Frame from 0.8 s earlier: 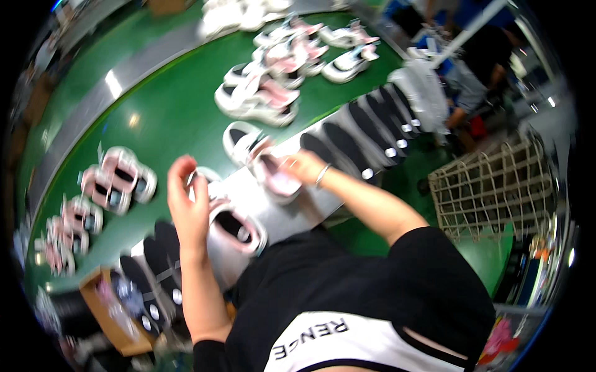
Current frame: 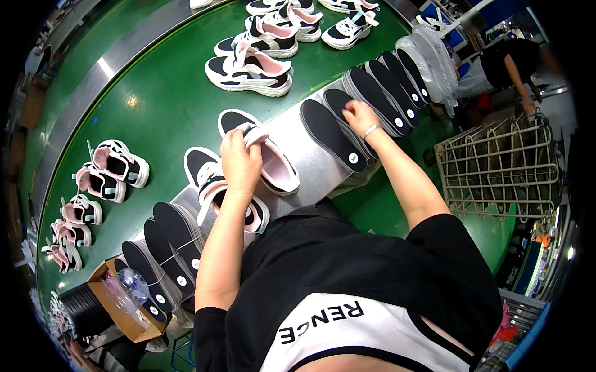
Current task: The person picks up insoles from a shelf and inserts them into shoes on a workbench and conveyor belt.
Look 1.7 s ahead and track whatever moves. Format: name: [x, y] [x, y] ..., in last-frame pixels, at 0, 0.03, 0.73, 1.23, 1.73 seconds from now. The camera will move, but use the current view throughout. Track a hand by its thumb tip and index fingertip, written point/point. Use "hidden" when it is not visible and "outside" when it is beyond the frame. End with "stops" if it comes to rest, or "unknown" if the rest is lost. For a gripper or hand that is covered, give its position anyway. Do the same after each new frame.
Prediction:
black and white sneaker with pink lining: [260, 152] [260, 152] [267, 154] [272, 150] [266, 148]
black insole with grey underside: [348, 119] [348, 118] [332, 171] [299, 159] [280, 150]
left hand: [252, 139]/[243, 131] [252, 140]/[243, 130] [261, 139]/[257, 139] [260, 145]/[255, 146] [261, 148]/[254, 142]
right hand: [342, 114]/[346, 107] [344, 119]/[349, 110] [326, 164]/[330, 170] [323, 186]/[320, 169] [293, 168]/[292, 164]

